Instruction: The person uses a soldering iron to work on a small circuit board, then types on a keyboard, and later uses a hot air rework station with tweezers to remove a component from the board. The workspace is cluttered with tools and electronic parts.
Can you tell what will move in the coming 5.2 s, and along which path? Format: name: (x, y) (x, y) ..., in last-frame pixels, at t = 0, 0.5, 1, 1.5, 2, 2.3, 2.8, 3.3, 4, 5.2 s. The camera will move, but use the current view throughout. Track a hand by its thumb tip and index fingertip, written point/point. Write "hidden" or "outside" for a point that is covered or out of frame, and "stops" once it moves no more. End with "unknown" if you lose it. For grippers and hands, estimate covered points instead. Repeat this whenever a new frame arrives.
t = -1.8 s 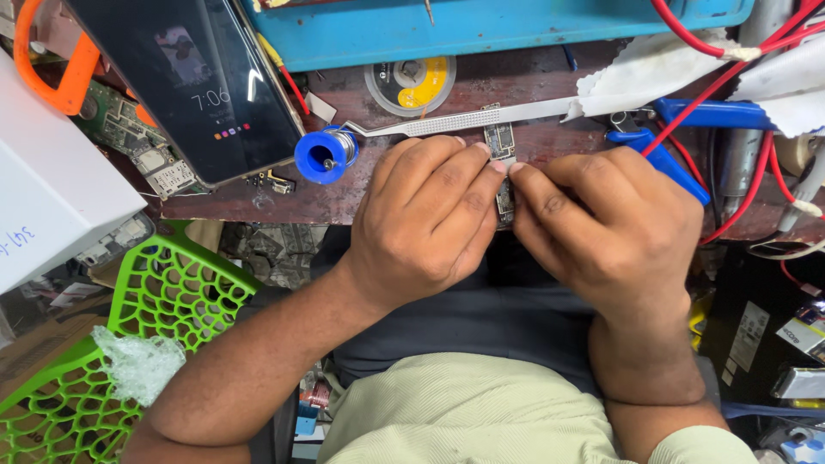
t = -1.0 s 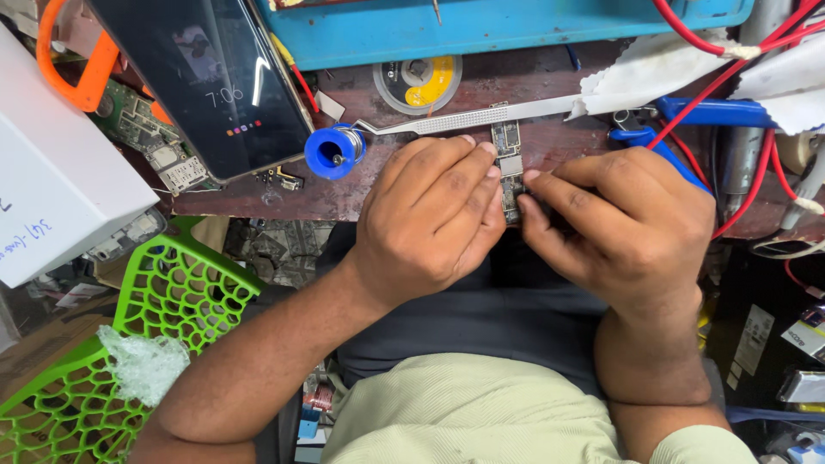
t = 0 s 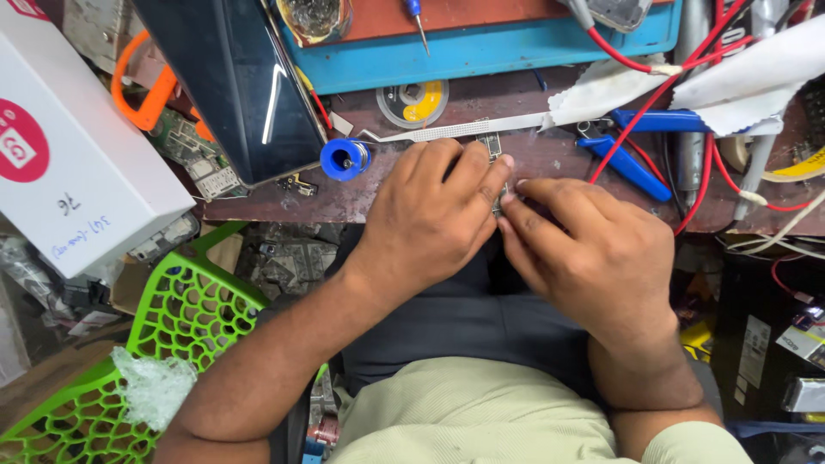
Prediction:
small narrow circuit board: (495, 170) (491, 169) (499, 176) (502, 162) (509, 155) (512, 162) stops
curved metal tweezers: (458, 129) (458, 129) (458, 129) (514, 113) (485, 108) (530, 165) (475, 203) (495, 203) outside outside
dark gray hot air gun: hidden hidden hidden hidden hidden hidden hidden hidden (683, 347) (490, 248)
left hand: (493, 208)/(505, 156) (491, 209)/(496, 162) (468, 166)/(478, 127) (465, 122)/(460, 110) (461, 135)/(467, 105) (482, 172)/(488, 131) (482, 150)/(488, 133) (487, 156)/(495, 133) (682, 326)/(773, 207) (527, 377)/(508, 155)
right hand: (505, 215)/(506, 197) (505, 227)/(509, 208) (508, 218)/(517, 204) (482, 235)/(498, 199) (516, 197)/(533, 178) (565, 182)/(580, 172) unknown

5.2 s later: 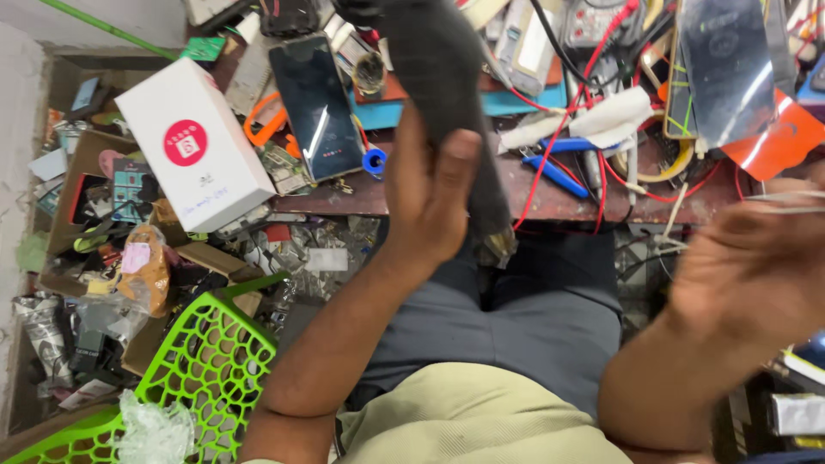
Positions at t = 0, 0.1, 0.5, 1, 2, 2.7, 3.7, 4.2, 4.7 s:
curved metal tweezers: (789, 201) (777, 189) (629, 169) (581, 204) (561, 218) (565, 238) (560, 226) (558, 218) (563, 185)
dark gray hot air gun: (449, 110) (435, 107) (398, 195) (389, 165) (380, 158) stops
blue-handled cutters: (557, 159) (557, 159) (557, 159) (557, 159) (557, 159) (557, 159) (557, 159) (557, 159) (572, 141)
white cloth scrap: (531, 133) (531, 133) (531, 133) (531, 133) (531, 133) (531, 133) (531, 133) (531, 133) (547, 118)
left hand: (461, 138)/(457, 90) (434, 125)/(448, 84) (400, 216)/(418, 159) (418, 187)/(405, 130) (411, 175)/(444, 151) (412, 185)/(425, 136) (417, 187)/(444, 150) (418, 182)/(449, 149) (414, 179)/(446, 148)
right hand: (789, 252)/(764, 247) (764, 235)/(744, 225) (583, 161)/(588, 148) (538, 183)/(551, 173) (536, 199)/(549, 191) (535, 214)/(544, 215) (532, 202)/(542, 198) (533, 193)/(541, 193) (546, 165)/(550, 165)

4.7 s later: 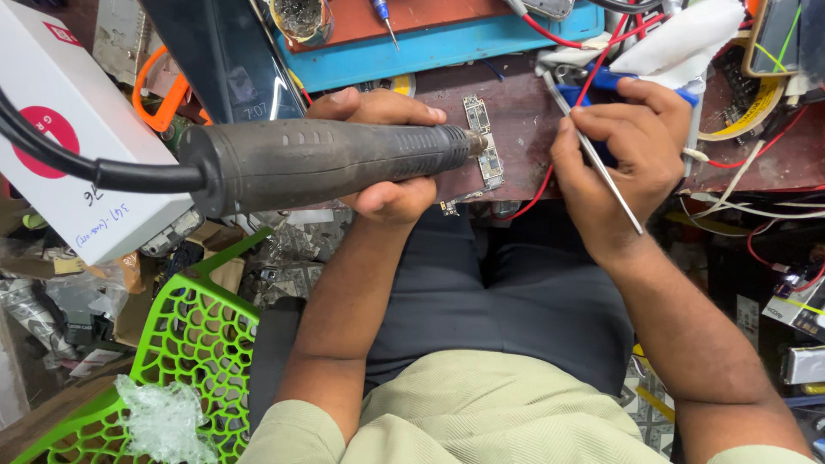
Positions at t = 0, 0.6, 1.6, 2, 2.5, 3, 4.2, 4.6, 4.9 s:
curved metal tweezers: (592, 152) (595, 199) (589, 169) (580, 177) (583, 194) (571, 210) (563, 207) (566, 205) (559, 206)
dark gray hot air gun: (335, 159) (333, 156) (331, 157) (328, 157) (333, 157) (333, 163) (322, 158) stops
left hand: (386, 195)/(431, 119) (384, 191)/(433, 118) (383, 193)/(404, 107) (373, 197)/(391, 105) (386, 201)/(410, 111) (391, 205)/(424, 118) stops
right hand: (568, 123)/(574, 125) (569, 157)/(584, 167) (560, 157)/(577, 135) (554, 157)/(571, 144) (550, 164)/(564, 158) (536, 185)/(542, 180) (534, 183)/(535, 177) stops

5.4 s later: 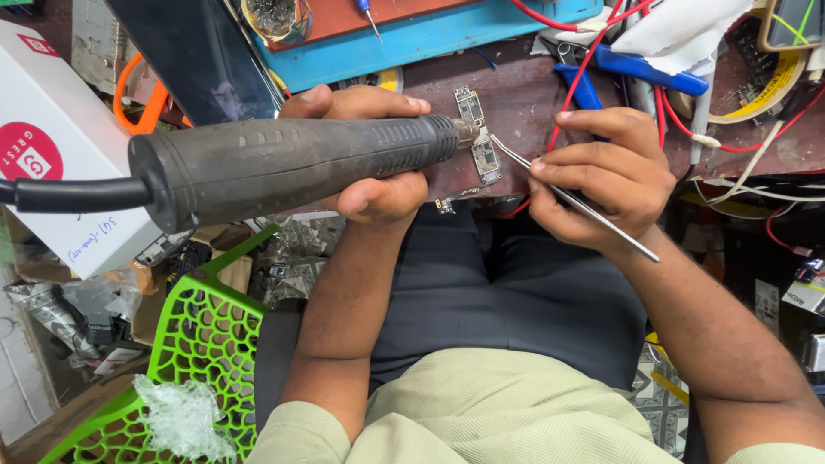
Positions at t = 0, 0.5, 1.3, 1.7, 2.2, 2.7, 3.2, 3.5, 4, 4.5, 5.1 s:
curved metal tweezers: (574, 200) (591, 188) (587, 183) (588, 168) (620, 148) (597, 161) stops
right hand: (536, 173)/(537, 168) (545, 163)/(560, 156) (529, 158)/(542, 152) (528, 154)/(546, 139) (535, 136)/(569, 128) (522, 145)/(564, 141) (525, 151)/(560, 148) stops

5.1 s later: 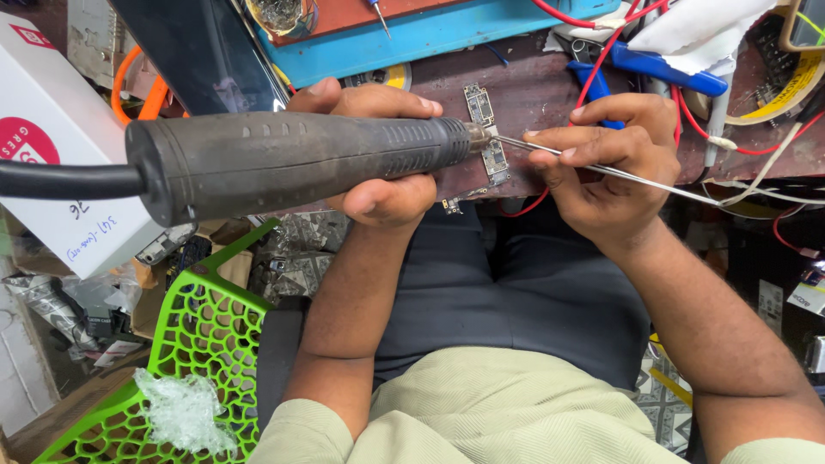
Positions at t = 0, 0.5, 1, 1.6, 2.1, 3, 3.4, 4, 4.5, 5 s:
left hand: (372, 203)/(426, 112) (389, 207)/(431, 110) (385, 208)/(430, 107) (384, 206)/(434, 110) (382, 207)/(427, 108) (378, 195)/(425, 112) stops

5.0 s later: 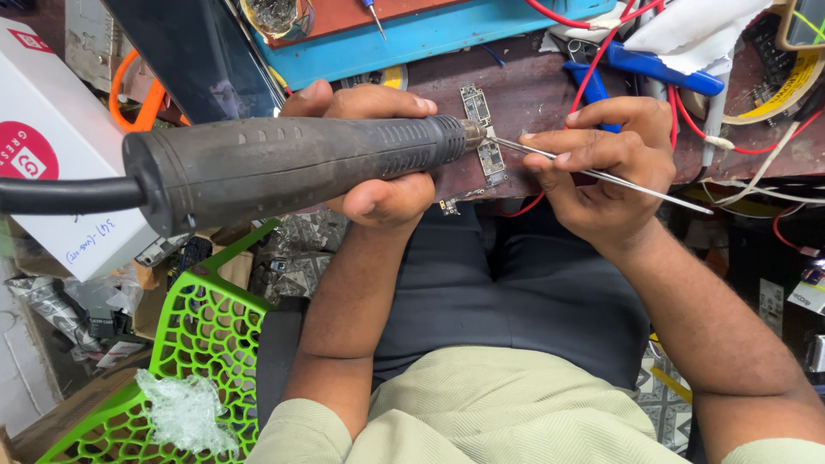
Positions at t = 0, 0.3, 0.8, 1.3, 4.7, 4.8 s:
curved metal tweezers: (601, 174) (601, 174) (601, 175) (601, 174) (621, 160) (643, 166)
right hand: (534, 155)/(568, 155) (533, 155)/(567, 156) (532, 157)/(567, 157) (535, 155)/(569, 156) (544, 139)/(568, 133) (547, 140)/(569, 131)

